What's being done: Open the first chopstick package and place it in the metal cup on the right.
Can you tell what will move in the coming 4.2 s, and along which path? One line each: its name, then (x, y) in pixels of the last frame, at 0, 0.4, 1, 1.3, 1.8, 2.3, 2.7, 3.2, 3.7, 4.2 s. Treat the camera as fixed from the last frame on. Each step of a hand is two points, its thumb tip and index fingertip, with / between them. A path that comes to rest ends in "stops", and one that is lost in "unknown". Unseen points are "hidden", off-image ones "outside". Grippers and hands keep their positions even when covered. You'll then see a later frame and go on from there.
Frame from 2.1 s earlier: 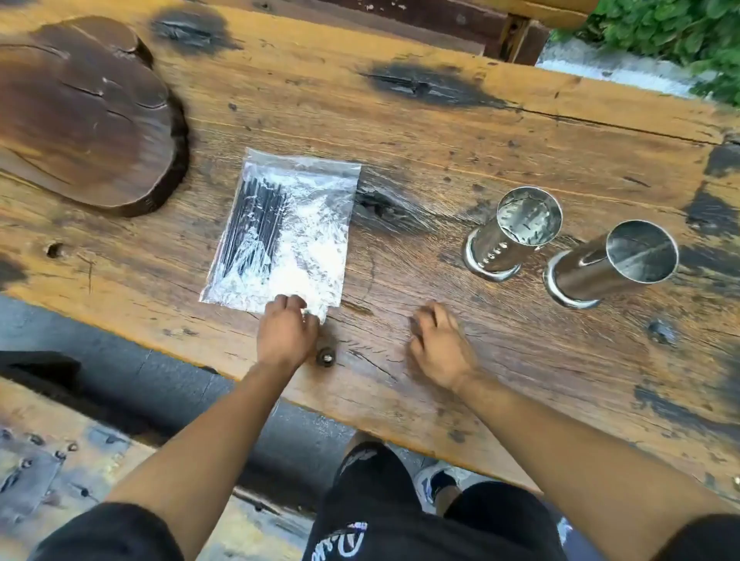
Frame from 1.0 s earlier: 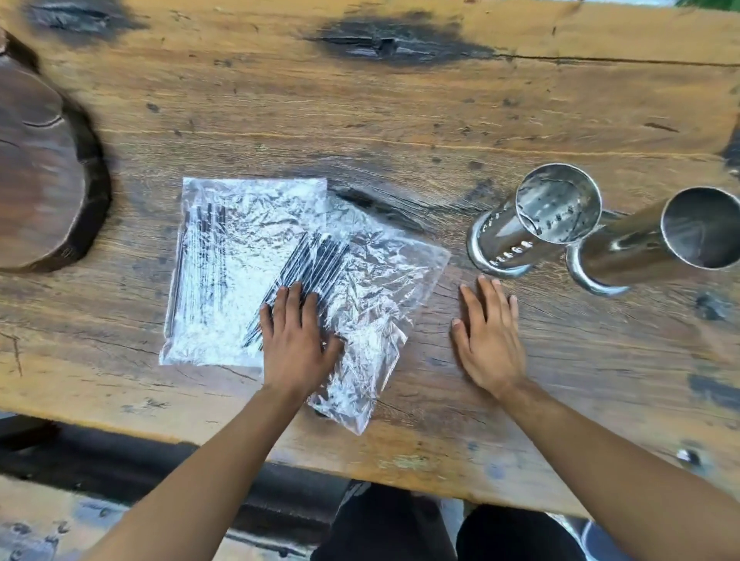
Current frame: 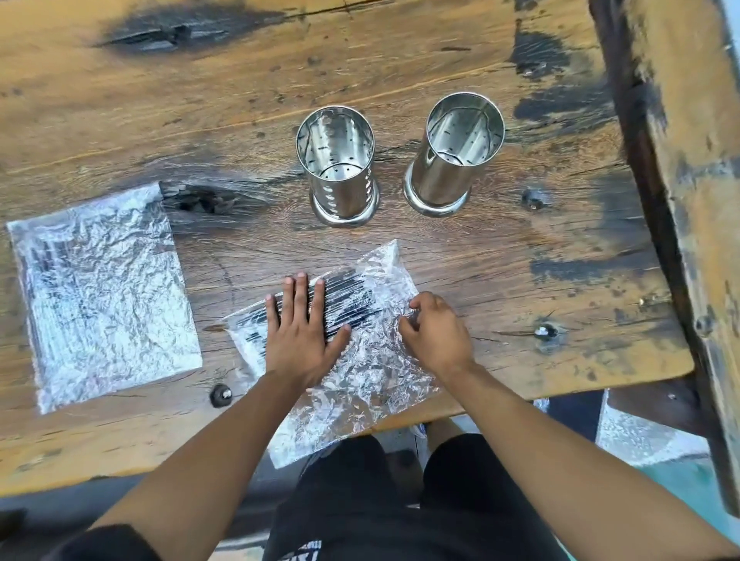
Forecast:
clear plastic bag: (333, 350) (332, 356) (338, 355) (341, 357) (345, 352) (343, 352) (344, 354) (349, 353) (342, 361) (330, 360)
bundle of black wrapped chopsticks: (318, 307) (318, 307) (318, 307) (318, 307) (318, 307) (318, 307) (318, 307) (318, 307) (318, 307) (309, 324)
left hand: (346, 321)/(315, 278) (347, 326)/(319, 278) (351, 327)/(319, 278) (351, 327)/(318, 278) (350, 326)/(319, 278) (351, 327)/(320, 279) (352, 327)/(319, 279) (354, 328)/(319, 279) (325, 351)/(284, 282) (313, 352)/(273, 290)
right hand: (403, 315)/(414, 305) (410, 326)/(415, 328) (417, 305)/(422, 309) (442, 292)/(448, 299) (428, 314)/(445, 330) (452, 334)/(476, 359) (455, 375)/(478, 394) (460, 320)/(459, 332) (416, 319)/(409, 324) (353, 323)/(346, 309)

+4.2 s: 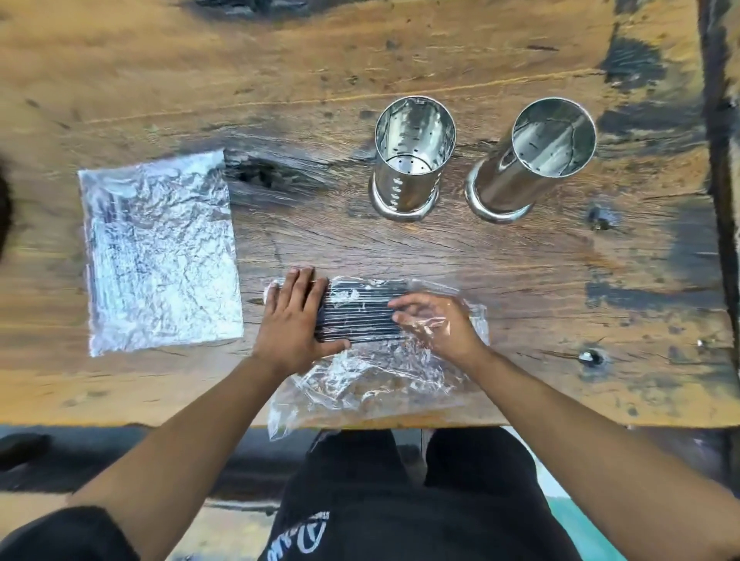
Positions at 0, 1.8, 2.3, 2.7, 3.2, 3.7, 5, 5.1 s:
clear plastic bag: (372, 353) (367, 347) (366, 339) (367, 339) (363, 339) (353, 347) (370, 310) (370, 305)
bundle of black wrapped chopsticks: (353, 312) hidden (401, 314) (401, 309) (407, 315) (459, 319) (671, 109) (734, 56)
left hand: (353, 341)/(320, 274) (356, 338)/(311, 263) (356, 328)/(310, 266) (358, 324)/(311, 267) (355, 328)/(310, 267) (341, 339)/(297, 268) (386, 333)/(373, 261) (386, 331)/(372, 258)

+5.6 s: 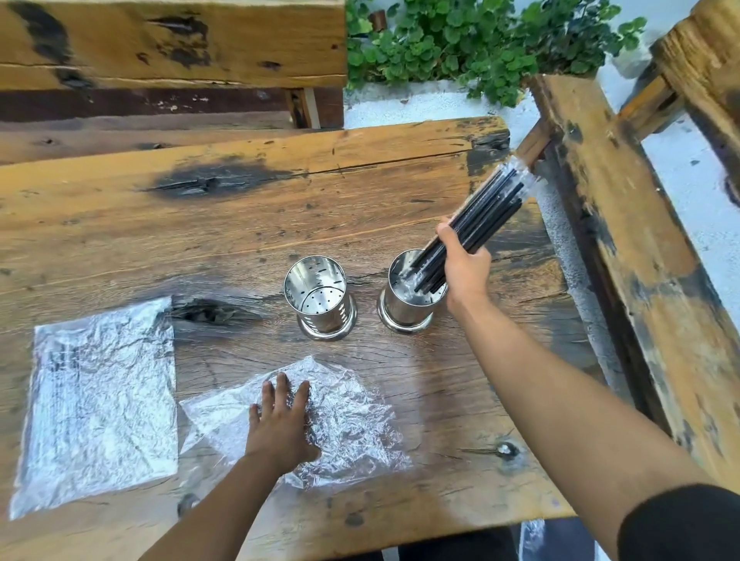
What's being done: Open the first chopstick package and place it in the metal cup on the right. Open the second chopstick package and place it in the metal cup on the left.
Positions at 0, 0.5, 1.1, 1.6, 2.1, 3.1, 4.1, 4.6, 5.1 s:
clear plastic bag: (301, 425) (300, 424) (299, 424) (297, 423) (299, 422) outside (83, 359) (74, 365) (100, 356)
clear plastic bag: (99, 405) (99, 405) (99, 405) (99, 405) (99, 405) (73, 404) (244, 408) (248, 446) (264, 464)
bundle of black wrapped chopsticks: (465, 231) (437, 265) (427, 262) (426, 261) (434, 258) stops
bundle of dark brown wrapped chopsticks: (58, 407) (58, 407) (58, 407) (58, 407) (58, 407) (36, 414) (214, 393) (231, 408) (249, 417)
left hand: (318, 448)/(301, 376) (319, 446)/(301, 375) (319, 447)/(302, 375) (319, 447)/(301, 376) (328, 441)/(303, 375) outside (109, 367)/(63, 342) (180, 382)/(172, 349) (280, 452)/(274, 408)
right hand: (436, 229)/(442, 234) (410, 269)/(427, 262) (412, 256)/(424, 249) (418, 248)/(430, 249) (421, 381)/(422, 369) (91, 440)/(78, 420) (229, 458)/(243, 421) (232, 487)/(245, 444) (329, 443)/(330, 426)

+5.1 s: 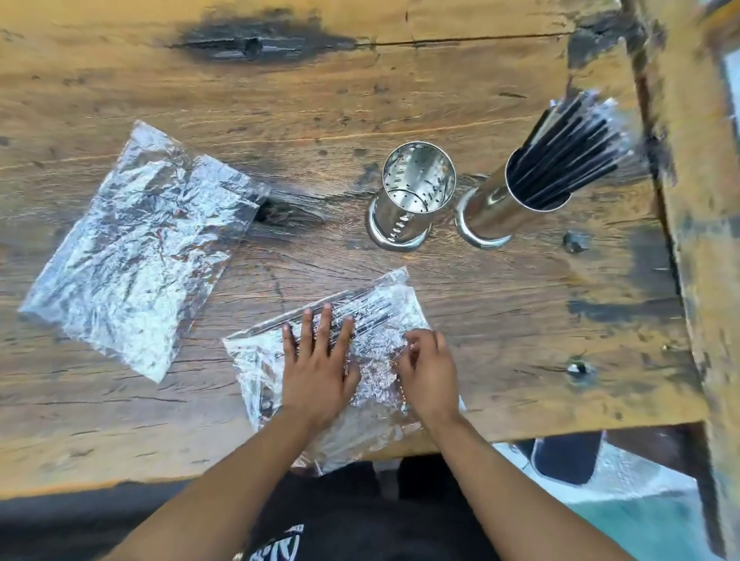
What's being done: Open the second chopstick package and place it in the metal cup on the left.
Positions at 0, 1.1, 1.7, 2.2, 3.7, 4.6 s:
clear plastic bag: (345, 370) (350, 374) (351, 372) (352, 376) (356, 380) (332, 386)
left hand: (355, 360)/(344, 317) (361, 358)/(341, 310) (360, 358)/(340, 310) (361, 358)/(341, 311) (357, 360)/(335, 302) (307, 360)/(269, 313)
right hand: (408, 354)/(406, 338) (416, 335)/(418, 333) (412, 335)/(417, 335) (433, 301)/(438, 316) (420, 310)/(413, 303) (371, 334)/(364, 305)

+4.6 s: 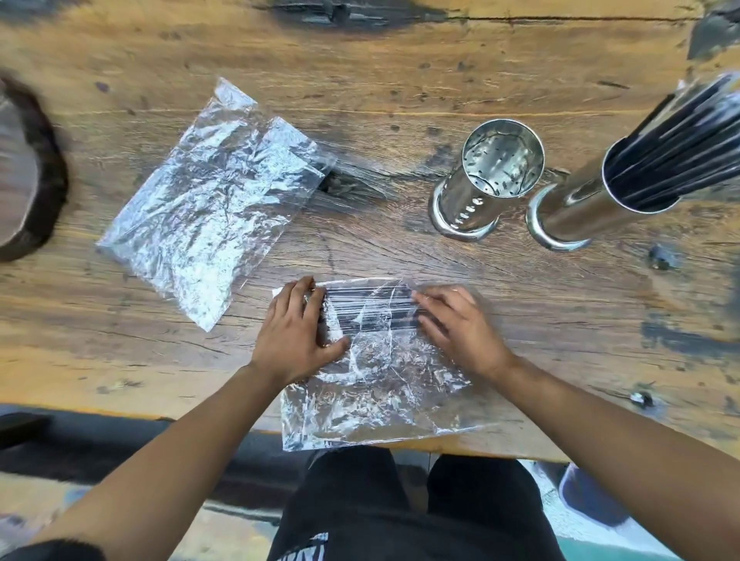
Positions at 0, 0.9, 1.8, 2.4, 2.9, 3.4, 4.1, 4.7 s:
bundle of dark brown wrapped chopsticks: (364, 308) (364, 306) (357, 307) (357, 314) (357, 313) (373, 315) (390, 320) (423, 335)
left hand: (350, 336)/(319, 284) (352, 332)/(318, 285) (343, 327)/(303, 279) (347, 344)/(304, 282) (347, 342)/(303, 284) (344, 342)/(302, 283) (350, 340)/(319, 284) (353, 343)/(308, 285)
right hand: (420, 320)/(417, 289) (405, 328)/(410, 275) (390, 323)/(390, 280) (393, 339)/(390, 289) (406, 329)/(402, 305) (418, 335)/(417, 317) (418, 330)/(413, 307) (435, 341)/(438, 339)

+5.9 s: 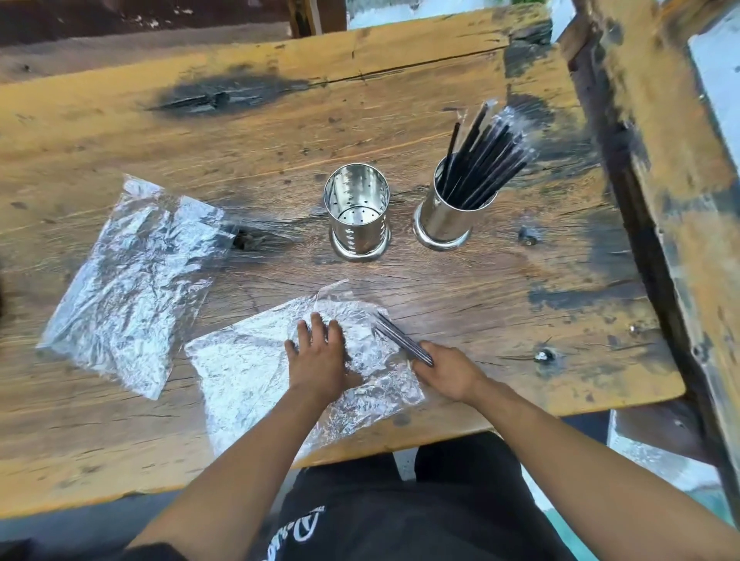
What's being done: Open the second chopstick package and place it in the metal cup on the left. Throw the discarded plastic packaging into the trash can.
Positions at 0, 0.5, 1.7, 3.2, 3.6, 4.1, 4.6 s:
clear plastic bag: (139, 283) (139, 283) (139, 283) (139, 283) (139, 283) (139, 283) (124, 291)
clear plastic bag: (303, 372) (317, 366) (291, 352) (290, 353) (289, 352) (246, 413) (199, 449)
bundle of dark brown wrapped chopsticks: (422, 353) (474, 277) (389, 140) (347, 188) (350, 188) (350, 188) hidden
left hand: (362, 375)/(330, 320) (367, 345)/(325, 305) (329, 343)/(293, 298) (331, 341)/(293, 298) (333, 340)/(292, 297) (282, 360)/(231, 343) (212, 428)/(162, 423)
right hand: (412, 360)/(411, 359) (443, 277)/(459, 291) (359, 138)/(364, 162) (354, 177)/(356, 169) (366, 180)/(385, 146) (325, 301)/(320, 299) (139, 303)/(130, 285)

